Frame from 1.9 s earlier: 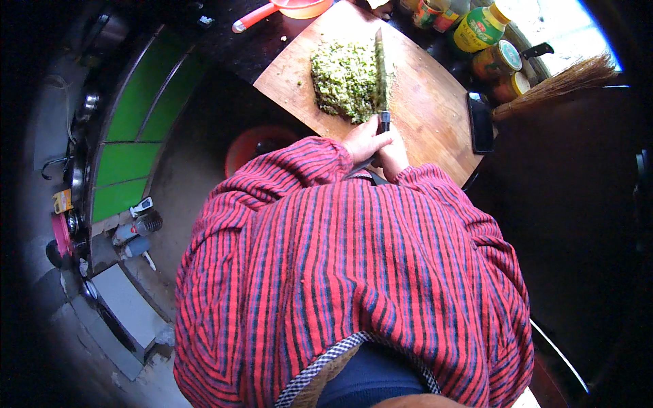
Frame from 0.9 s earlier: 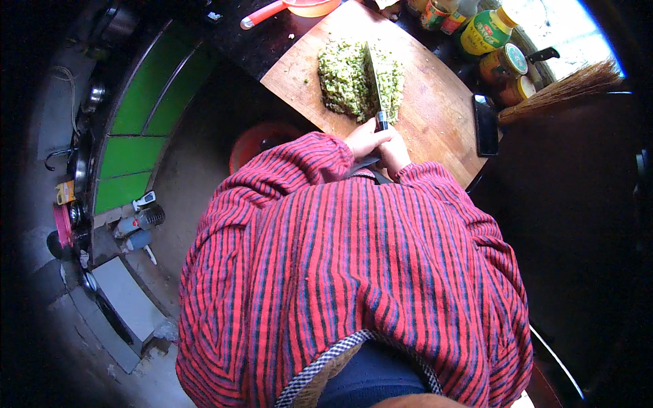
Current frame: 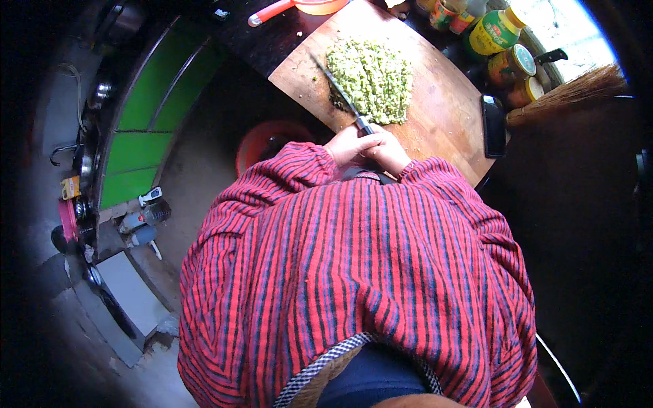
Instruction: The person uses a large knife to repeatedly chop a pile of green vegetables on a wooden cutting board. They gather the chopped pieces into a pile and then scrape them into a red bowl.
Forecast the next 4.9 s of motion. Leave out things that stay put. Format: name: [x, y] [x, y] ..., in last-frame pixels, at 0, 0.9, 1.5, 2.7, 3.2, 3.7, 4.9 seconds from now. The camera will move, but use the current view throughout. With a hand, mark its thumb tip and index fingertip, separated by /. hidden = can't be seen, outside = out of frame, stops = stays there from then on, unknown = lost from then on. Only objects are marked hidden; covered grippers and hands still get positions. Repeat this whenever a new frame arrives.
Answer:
large kitchen knife with black handle: [342, 94] [378, 79] [376, 76] [398, 78] [392, 83] [375, 88] [386, 90]
left hand: [381, 137]/[384, 136] [400, 128]/[400, 129] [399, 133]/[400, 135] [406, 136]/[407, 134] [404, 136]/[406, 131] [398, 136]/[399, 137] [400, 162]/[405, 159]
right hand: [363, 151]/[356, 133] [382, 136]/[380, 123] [379, 140]/[377, 126] [384, 137]/[384, 126] [382, 135]/[384, 127] [377, 144]/[376, 129] [431, 116]/[429, 109]

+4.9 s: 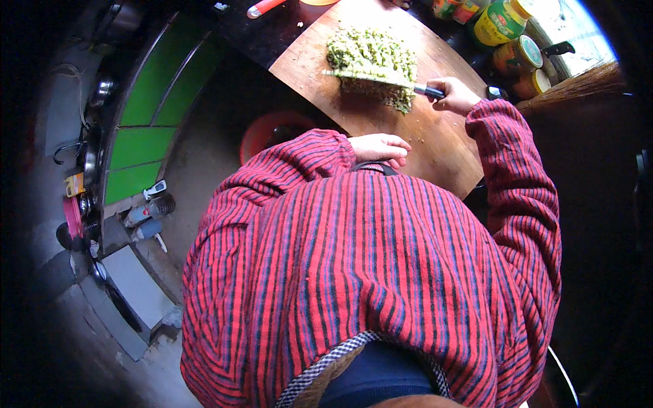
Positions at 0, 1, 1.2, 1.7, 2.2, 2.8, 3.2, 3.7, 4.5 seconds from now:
large kitchen knife with black handle: [388, 81] [401, 88] [397, 71] [380, 65] [403, 62] [380, 64] [369, 70] [355, 70] [368, 61]
left hand: [403, 154]/[408, 151] [401, 155]/[406, 155] [403, 152]/[407, 152] [400, 108]/[403, 115] [408, 120]/[408, 115] [399, 118]/[399, 109] [393, 117]/[394, 110] [388, 109]/[389, 118] [393, 113]/[392, 121]
right hand: [435, 107]/[432, 100] [456, 101]/[450, 94] [442, 106]/[439, 99] [383, 118]/[382, 113] [388, 121]/[389, 114] [381, 123]/[379, 109] [378, 125]/[373, 108] [367, 121]/[368, 112] [369, 121]/[371, 111]

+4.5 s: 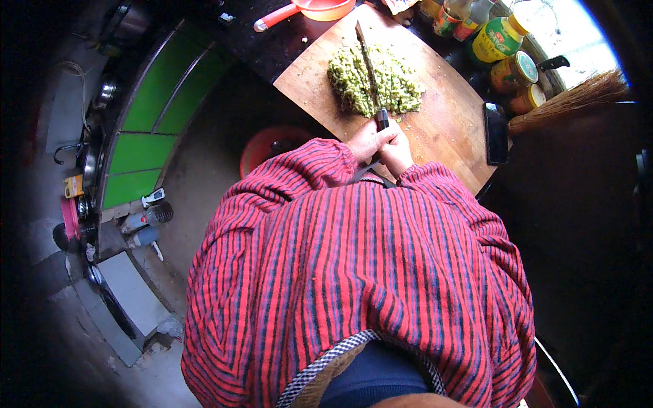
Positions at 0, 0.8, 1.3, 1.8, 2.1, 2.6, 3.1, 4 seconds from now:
large kitchen knife with black handle: [372, 78] [389, 85] [374, 90] [400, 80] [408, 83] [429, 99] [392, 87] [372, 86]
left hand: [395, 129]/[393, 136] [401, 135]/[399, 132] [393, 132]/[391, 133] [406, 136]/[404, 132] [411, 137]/[408, 134] [423, 145]/[418, 146] [402, 131]/[399, 130] [390, 128]/[385, 125]
right hand: [372, 136]/[373, 127] [377, 137]/[380, 125] [375, 141]/[375, 132] [383, 141]/[386, 133] [388, 142]/[389, 130] [398, 143]/[401, 139] [381, 135]/[383, 130] [371, 139]/[372, 132]

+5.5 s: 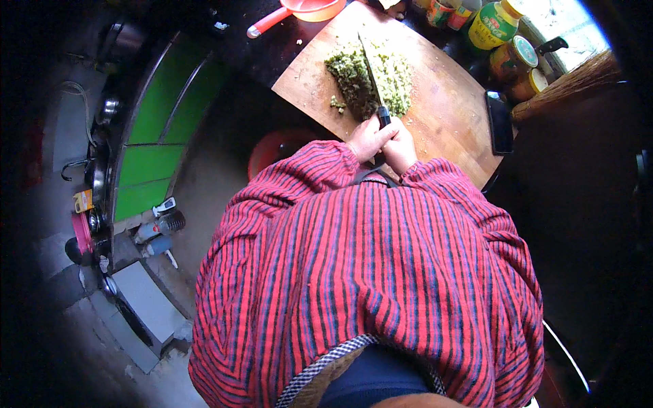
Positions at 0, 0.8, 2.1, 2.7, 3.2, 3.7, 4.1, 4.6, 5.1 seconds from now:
large kitchen knife with black handle: [372, 80] [384, 84] [384, 83] [322, 49] [310, 47] [349, 58] [354, 65] [366, 77] [363, 74]
left hand: [392, 126]/[388, 125] [402, 128]/[398, 127] [400, 129]/[394, 126] [316, 79]/[314, 82] [305, 71]/[300, 74] [331, 86]/[326, 90] [337, 92]/[335, 92] [346, 107]/[341, 101] [344, 107]/[340, 99]
right hand: [374, 135]/[376, 129] [384, 138]/[381, 130] [381, 137]/[382, 127] [377, 151]/[373, 147] [377, 151]/[374, 150] [376, 152]/[373, 151] [380, 153]/[377, 152] stops

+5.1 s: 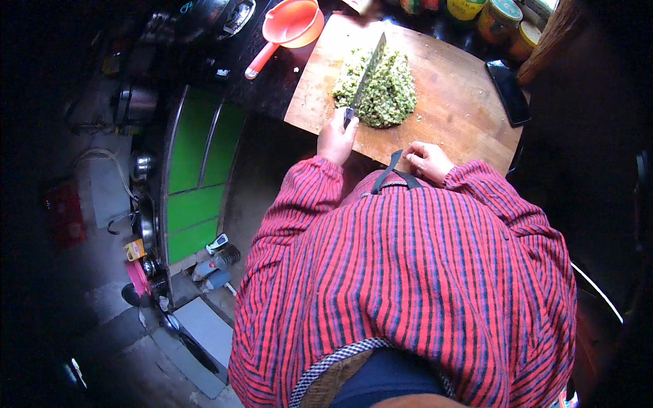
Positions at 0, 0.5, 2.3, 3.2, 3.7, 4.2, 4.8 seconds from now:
large kitchen knife with black handle: [364, 82] [314, 84] [386, 20] [385, 72] [374, 81] [422, 44] [394, 72]
left hand: [356, 120]/[350, 113] [318, 114]/[318, 119] [394, 156]/[393, 150] [392, 153]/[391, 151] [385, 146]/[384, 142] [388, 150]/[391, 145] [391, 154]/[391, 151]
right hand: [407, 158]/[406, 159] [407, 160]/[404, 160] [411, 37]/[422, 30] [410, 89]/[424, 82] [408, 105]/[421, 98] [445, 72]/[459, 72] [417, 105]/[430, 101]

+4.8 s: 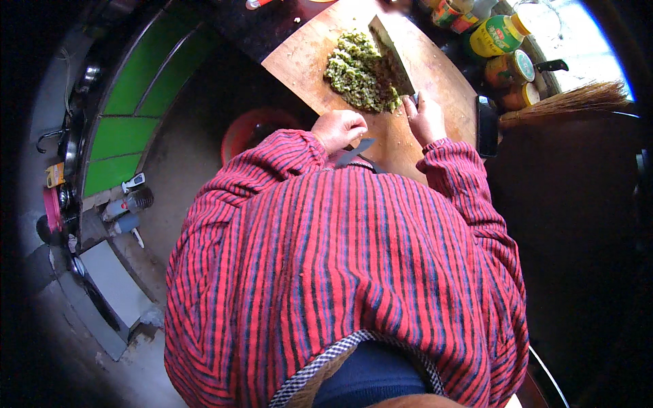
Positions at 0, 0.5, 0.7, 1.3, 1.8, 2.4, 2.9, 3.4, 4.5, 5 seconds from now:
large kitchen knife with black handle: [396, 64] [391, 91] [392, 115] [391, 111] [392, 111] [397, 122] [397, 114] [394, 128] [389, 93] [382, 83]
left hand: [362, 132]/[362, 129] [361, 121]/[346, 122] [351, 117]/[335, 116] [343, 106]/[343, 106] [344, 111]/[344, 109] [338, 106]/[342, 105] [336, 96]/[336, 96] [334, 113]/[334, 113] [338, 95]/[331, 59] [383, 116]/[387, 124]
right hand: [402, 100]/[415, 102] [420, 120]/[433, 119] [425, 130]/[433, 127] [422, 124]/[432, 120] [422, 122]/[432, 118] [429, 144]/[442, 141] [432, 141]/[443, 138] [426, 148]/[440, 148] [415, 129]/[425, 129] [392, 120]/[399, 117]

